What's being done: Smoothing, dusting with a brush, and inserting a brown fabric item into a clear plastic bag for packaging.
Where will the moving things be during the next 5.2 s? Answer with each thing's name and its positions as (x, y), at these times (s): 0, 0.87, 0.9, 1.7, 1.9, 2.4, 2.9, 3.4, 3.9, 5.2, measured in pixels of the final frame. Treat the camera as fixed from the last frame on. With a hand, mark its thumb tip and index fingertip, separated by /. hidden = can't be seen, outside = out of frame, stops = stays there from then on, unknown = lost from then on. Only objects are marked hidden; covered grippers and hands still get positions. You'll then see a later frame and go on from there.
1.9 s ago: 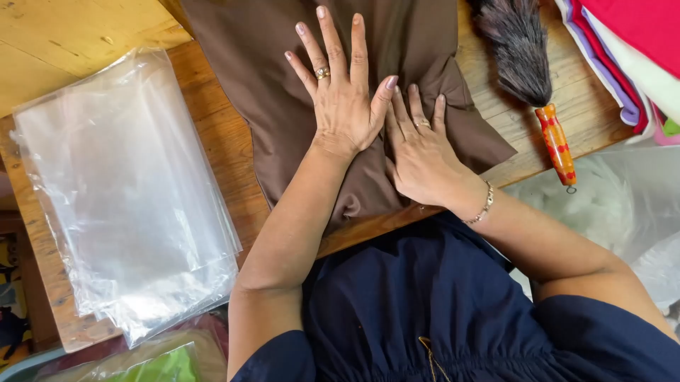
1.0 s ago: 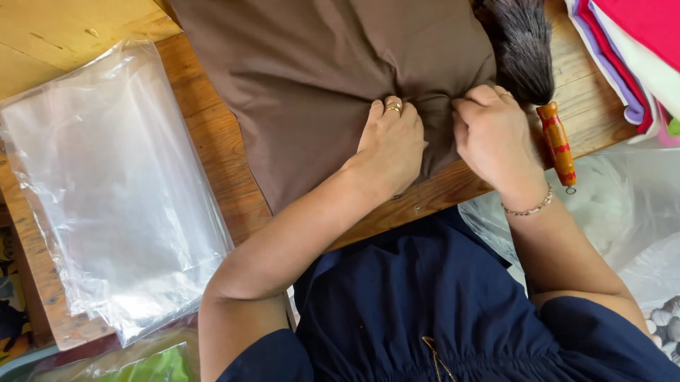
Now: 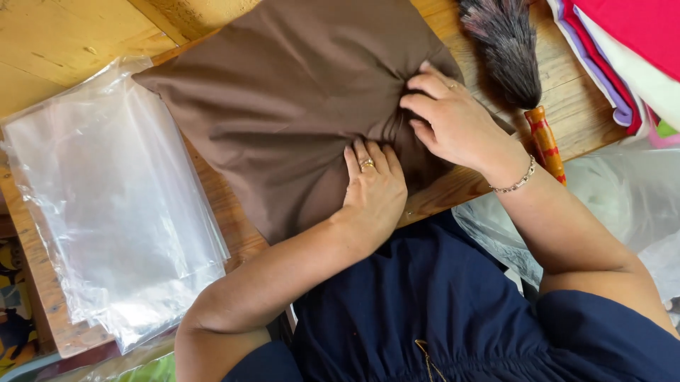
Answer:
brown fabric cushion: (319, 101) (325, 112) (323, 109) (327, 120) (329, 116) (332, 116) (329, 112) (327, 106) (325, 106) (351, 105)
left hand: (390, 173)/(385, 144) (366, 101)/(341, 57) (365, 97)/(341, 53) (387, 80)/(361, 29) (393, 86)/(368, 37) (382, 89)/(371, 54) (376, 80)/(362, 41) (353, 52)/(317, 12) (355, 41)/(315, 2) (347, 71)/(306, 32)
right hand: (414, 122)/(402, 104) (401, 120)/(385, 78) (402, 125)/(380, 83) (386, 126)/(402, 82) (388, 155)/(402, 103) (388, 163)/(398, 98) (385, 165)/(390, 98) (382, 162)/(386, 97) (383, 161)/(387, 97) (403, 71)/(410, 24)

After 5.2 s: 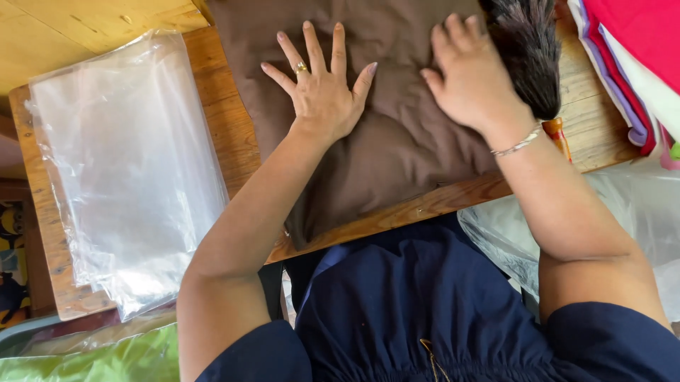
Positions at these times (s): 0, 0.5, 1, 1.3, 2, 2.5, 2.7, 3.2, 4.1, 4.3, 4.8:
brown fabric cushion: (372, 101) (365, 108) (369, 104) (361, 105) (361, 100) (360, 98) (339, 108) (348, 99) (348, 88) (374, 121) (377, 124)
left hand: (373, 66)/(336, 25) (368, 79)/(358, 44) (365, 85)/(345, 45) (353, 65)/(322, 36) (371, 84)/(360, 65) (417, 172)/(409, 150) (402, 148)/(403, 105) (398, 144)/(392, 77) (409, 135)/(385, 76) (424, 172)/(395, 149) (374, 43)/(338, 5)
right hand: (426, 72)/(437, 28) (413, 100)/(396, 65) (421, 74)/(444, 33) (371, 150)/(374, 105) (438, 102)/(443, 95) (442, 114)/(440, 109) (437, 117)/(433, 112) (434, 120)/(436, 106) (435, 112)/(437, 104) (477, 128)/(476, 125) (401, 101)/(422, 47)

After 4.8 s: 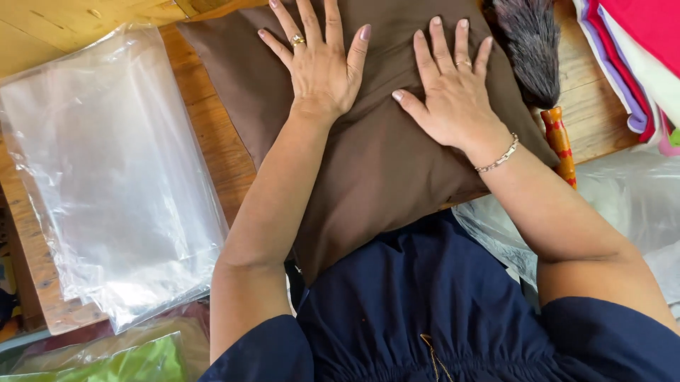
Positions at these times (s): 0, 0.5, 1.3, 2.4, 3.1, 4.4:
brown fabric cushion: (372, 117) (358, 106) (365, 103) (371, 107) (372, 110) (377, 104)
left hand: (366, 29)/outside (364, 23)/outside (346, 32)/outside (339, 13)/outside (358, 29)/outside (363, 36)/outside
right hand: (396, 92)/(418, 32) (365, 123)/(378, 65) (354, 59)/(339, 18) (363, 40)/outside (354, 30)/outside (369, 79)/(382, 24)

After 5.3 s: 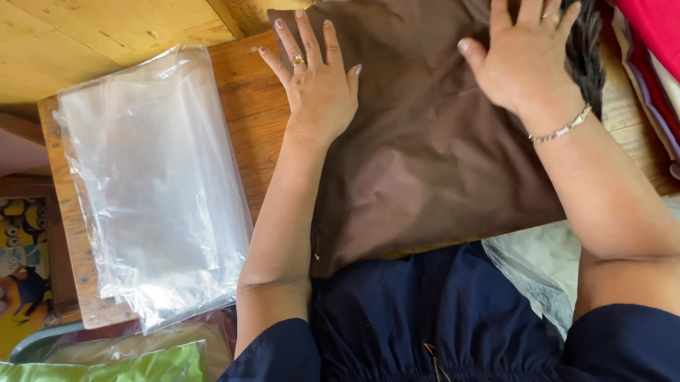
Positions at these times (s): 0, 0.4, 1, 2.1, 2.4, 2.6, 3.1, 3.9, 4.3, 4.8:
brown fabric cushion: (436, 122) (438, 120) (431, 121) (434, 119) (436, 129) (434, 127) (420, 116) (409, 108) (406, 118) (411, 112)
left hand: (358, 68)/(325, 23) (375, 62)/(339, 30) (379, 67)/(350, 26) (372, 61)/(340, 24) (375, 58)/(344, 26) (377, 73)/(352, 22) (437, 172)/(430, 132) (368, 188)/(372, 160) (396, 195)/(401, 158) (411, 175)/(411, 155)
right hand: (464, 41)/outside (391, 115)/(407, 61) (398, 47)/(405, 4) (391, 202)/(389, 145) (375, 209)/(385, 149) (419, 177)/(421, 130) (488, 163)/(491, 139) (483, 164)/(486, 154) (494, 158)/(493, 138) (440, 186)/(451, 185)

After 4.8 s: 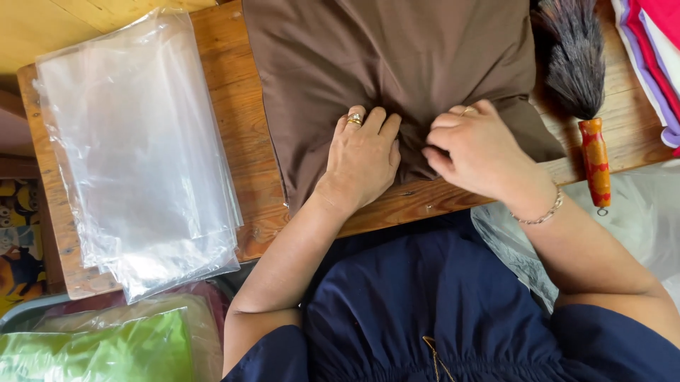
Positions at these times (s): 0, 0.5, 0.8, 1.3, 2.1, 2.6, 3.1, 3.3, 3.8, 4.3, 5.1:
brown fabric cushion: (395, 74) (386, 95) (364, 98) (364, 96) (393, 103) (391, 105) (392, 108) (394, 105) (384, 137) (389, 101) (385, 98)
feather duster with orange handle: (579, 80) (579, 80) (579, 80) (579, 80) (593, 22) (510, 11) (550, 49) (532, 55) (443, 40) (409, 25) (503, 31)
left hand: (396, 141)/(396, 120) (411, 77)/(391, 36) (394, 73)/(389, 30) (413, 81)/(398, 30) (460, 124)/(446, 75) (464, 156)/(473, 99) (415, 83)/(401, 44) (381, 88)/(351, 27) (318, 83)/(314, 92) (356, 98)/(334, 100) (382, 90)/(350, 49)
right hand: (426, 153)/(438, 153) (420, 100)/(425, 97) (397, 102)/(411, 65) (436, 64)/(442, 57) (603, 53)/(604, 21) (538, 28)/(523, 6) (570, 87)/(572, 56) (528, 104)/(559, 81) (551, 51)/(543, 33) (443, 32)/(453, 14) (535, 74)/(526, 46)

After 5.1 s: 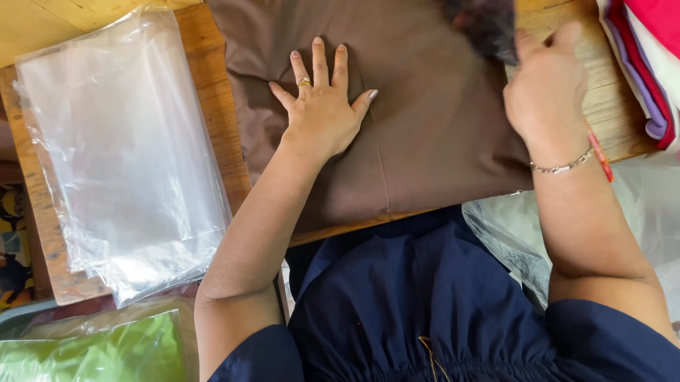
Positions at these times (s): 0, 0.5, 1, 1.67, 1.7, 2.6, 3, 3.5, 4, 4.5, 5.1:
brown fabric cushion: (374, 95) (364, 120) (372, 119) (391, 106) (391, 107) (377, 103) (368, 112) (370, 110) (373, 110) (375, 106) (386, 104)
feather duster with orange handle: (489, 27) (411, 68) (416, 58) (424, 40) (383, 80) (514, 36) (455, 76) (495, 35) (442, 26) (413, 127) (526, 23)
left hand: (371, 88)/(337, 47) (311, 106)/(310, 105) (356, 86)/(331, 82) (364, 86)/(324, 42) (360, 86)/(325, 43) (373, 85)/(329, 36) (335, 163)/(343, 120) (383, 142)/(347, 76) (348, 104)/(336, 53) (267, 84)/(253, 25) (347, 82)/(304, 37)
right hand: (522, 69)/(512, 42) (495, 84)/(497, 76) unknown

